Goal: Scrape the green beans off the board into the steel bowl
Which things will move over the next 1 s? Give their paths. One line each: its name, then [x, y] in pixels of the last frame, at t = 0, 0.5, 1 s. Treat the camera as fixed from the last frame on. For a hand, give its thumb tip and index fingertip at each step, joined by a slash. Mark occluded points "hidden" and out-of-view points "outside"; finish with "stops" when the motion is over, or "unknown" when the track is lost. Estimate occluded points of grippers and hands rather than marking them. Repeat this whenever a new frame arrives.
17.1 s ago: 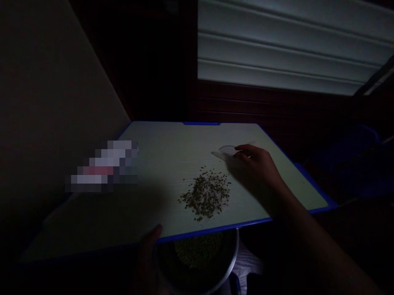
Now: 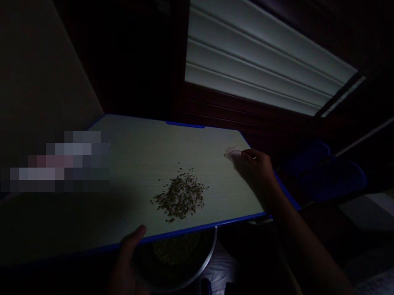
small clear plastic scoop: [233, 155] [235, 154] [213, 179]
right hand: [244, 156]/[241, 156] [243, 153]/[240, 154] [226, 178]/[222, 179]

